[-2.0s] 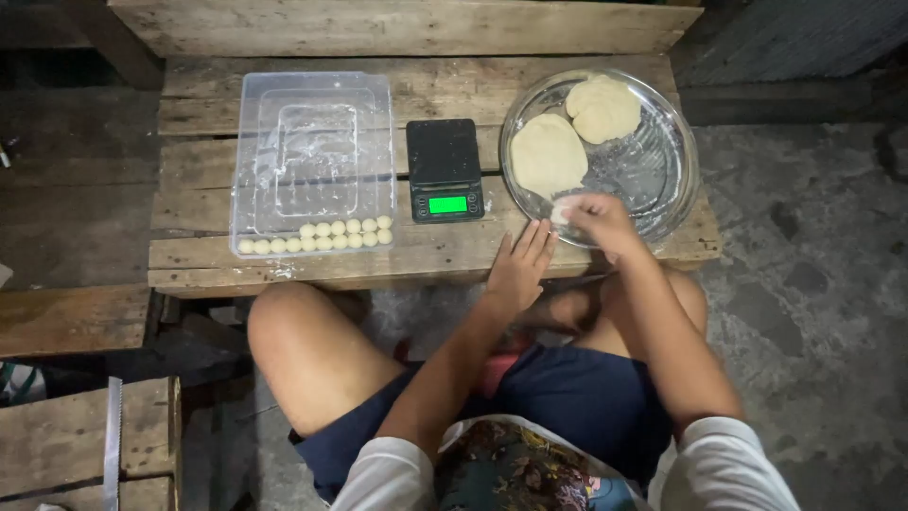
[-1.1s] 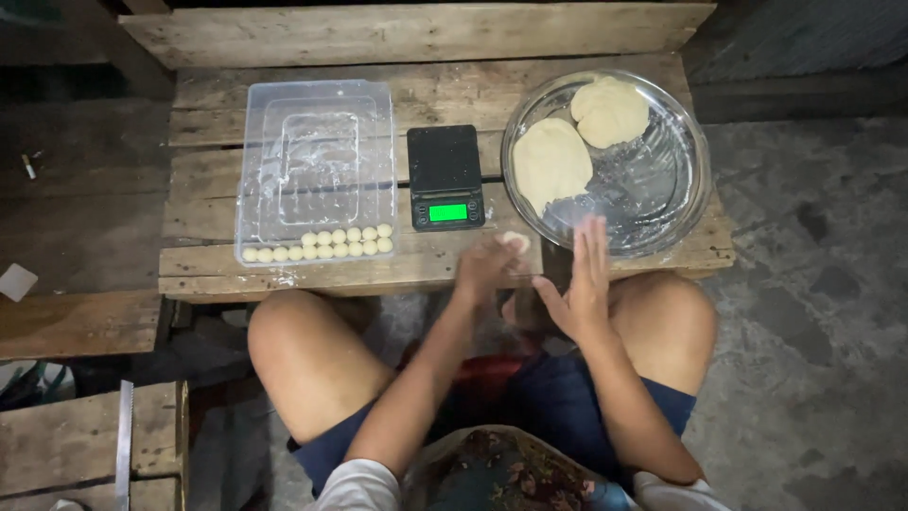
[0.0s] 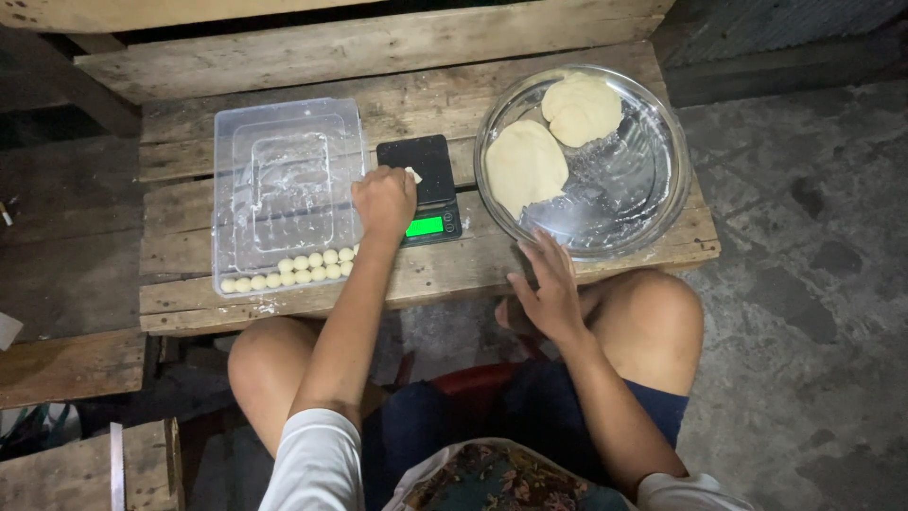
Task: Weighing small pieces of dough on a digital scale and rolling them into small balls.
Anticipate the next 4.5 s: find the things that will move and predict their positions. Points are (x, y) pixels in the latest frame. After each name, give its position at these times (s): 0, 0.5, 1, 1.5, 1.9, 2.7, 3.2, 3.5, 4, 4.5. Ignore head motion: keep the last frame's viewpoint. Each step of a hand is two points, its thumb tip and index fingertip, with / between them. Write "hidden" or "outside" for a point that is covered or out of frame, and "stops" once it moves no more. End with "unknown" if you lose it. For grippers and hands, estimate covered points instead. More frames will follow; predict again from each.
tiny dough scrap: hidden hidden hidden hidden hidden hidden hidden (559, 186) (436, 172) (419, 172)
left hand: (409, 176)/(403, 185) (415, 185)/(400, 180) (413, 173)/(405, 161) (388, 249)/(371, 262) (392, 267)/(388, 259) (390, 267)/(395, 260) (392, 268)/(396, 262) (391, 269)/(395, 262) (399, 275)/(392, 278) (403, 277)/(407, 275)
right hand: (509, 274)/(520, 241) (508, 275)/(517, 244) (511, 272)/(518, 244) (518, 260)/(541, 271) (525, 260)/(539, 258) (550, 197)/(558, 192) (550, 193)/(553, 186) (562, 168)/(571, 155) (441, 170)/(444, 147) (428, 163)/(421, 150)

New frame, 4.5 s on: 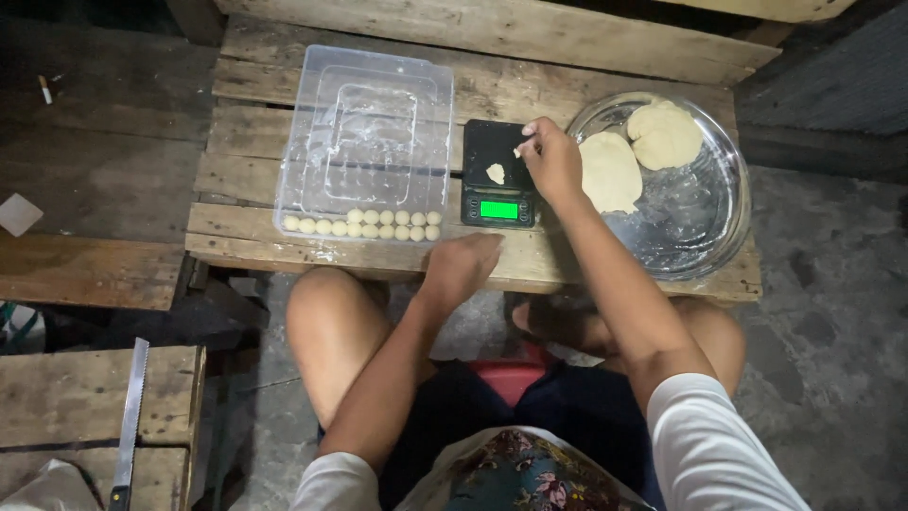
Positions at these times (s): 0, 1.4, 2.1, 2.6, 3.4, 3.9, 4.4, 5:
tiny dough scrap: hidden hidden hidden hidden (558, 165) (514, 155) (525, 168) (525, 168)
left hand: (499, 247)/(499, 247) (506, 262)/(498, 268) (512, 284)/(496, 290) stops
right hand: (528, 145)/(526, 131) (588, 176)/(586, 169) (623, 216)/(636, 203) (629, 206)/(637, 207) (561, 166)/(562, 166) (525, 142)/(524, 151) (525, 151)/(515, 140) (559, 153)/(557, 144)

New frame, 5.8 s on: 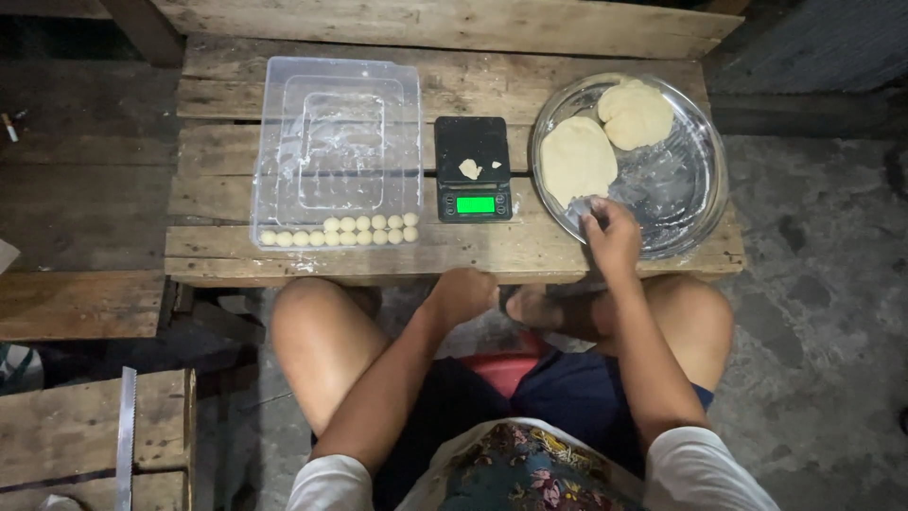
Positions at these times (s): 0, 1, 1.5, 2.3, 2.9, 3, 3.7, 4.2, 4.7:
tiny dough scrap: hidden hidden hidden (548, 178) (477, 160) (476, 158) (474, 151) hidden hidden
right hand: (585, 218)/(594, 208) (567, 207)/(567, 196) (582, 201)/(583, 200) (560, 166)/(550, 169) (482, 163)/(481, 160) (481, 167)/(481, 160) (477, 153)/(486, 156) (480, 163)/(486, 141) (485, 162)/(484, 147)

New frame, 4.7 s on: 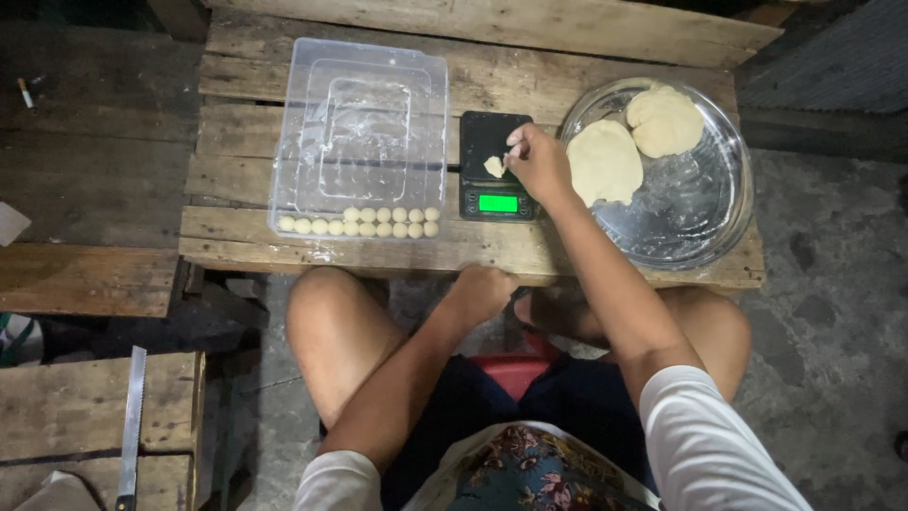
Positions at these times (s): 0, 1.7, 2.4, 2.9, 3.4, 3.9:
right hand: (510, 161)/(510, 145) outside (800, 264)/(769, 298) (710, 239)/(705, 235) (581, 214)/(598, 219) (600, 205)/(609, 203)

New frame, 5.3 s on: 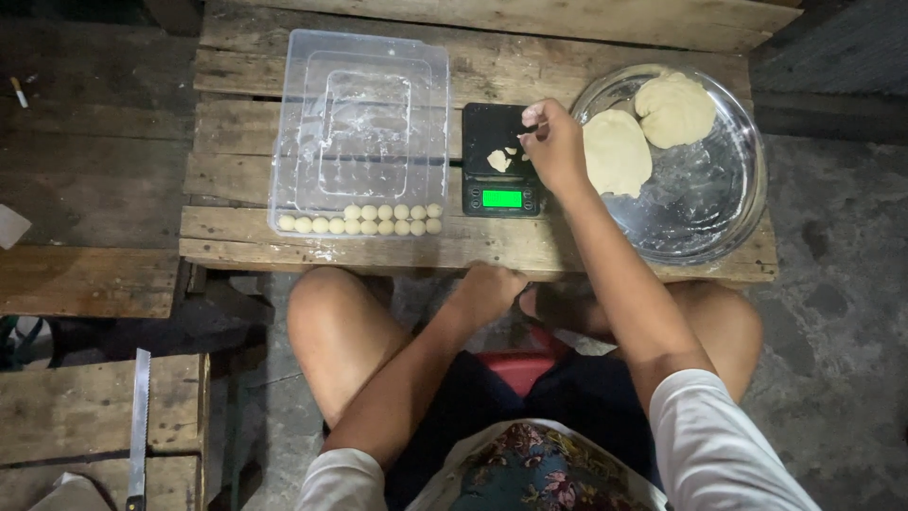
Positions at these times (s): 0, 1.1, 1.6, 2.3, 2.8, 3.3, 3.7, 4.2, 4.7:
right hand: (526, 139)/(527, 119) (534, 123)/(530, 101) (535, 116)/(526, 114) (530, 130)/(513, 131) (529, 121)/(523, 139) (529, 138)/(513, 132) (526, 131)/(517, 122) (610, 197)/(618, 201) (628, 210)/(641, 193)

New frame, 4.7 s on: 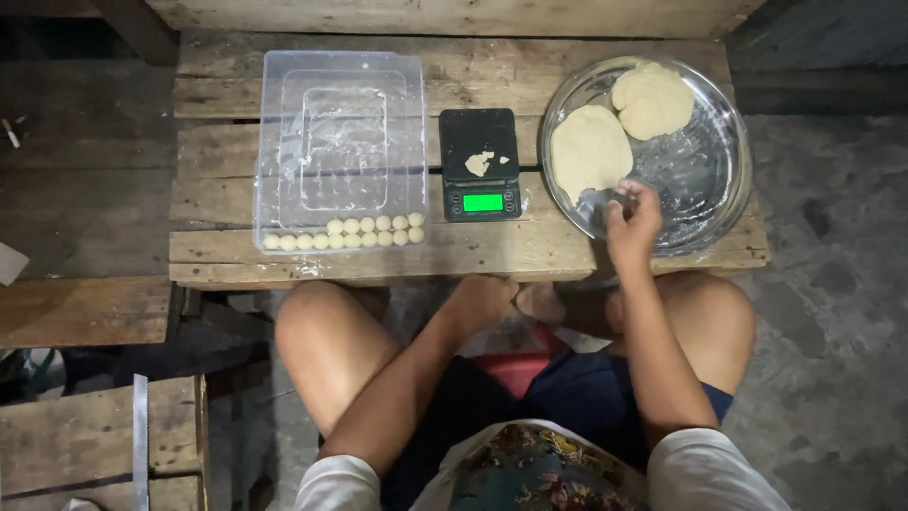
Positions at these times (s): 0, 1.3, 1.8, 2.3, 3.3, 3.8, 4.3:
small piece of dough: (477, 165) (477, 165) (473, 153) (501, 281) hidden hidden hidden
left hand: (509, 296)/(502, 298) (506, 291)/(503, 294) (509, 292)/(504, 295) (495, 264)/(508, 273) (536, 350)/(564, 312) (493, 336)/(534, 289) (522, 360)/(534, 304)
right hand: (613, 202)/(624, 184) (468, 179)/(494, 151) (477, 155)/(475, 149) (494, 308)/(494, 291) (585, 500)/(590, 387) (527, 338)/(552, 301) (526, 378)/(553, 327)

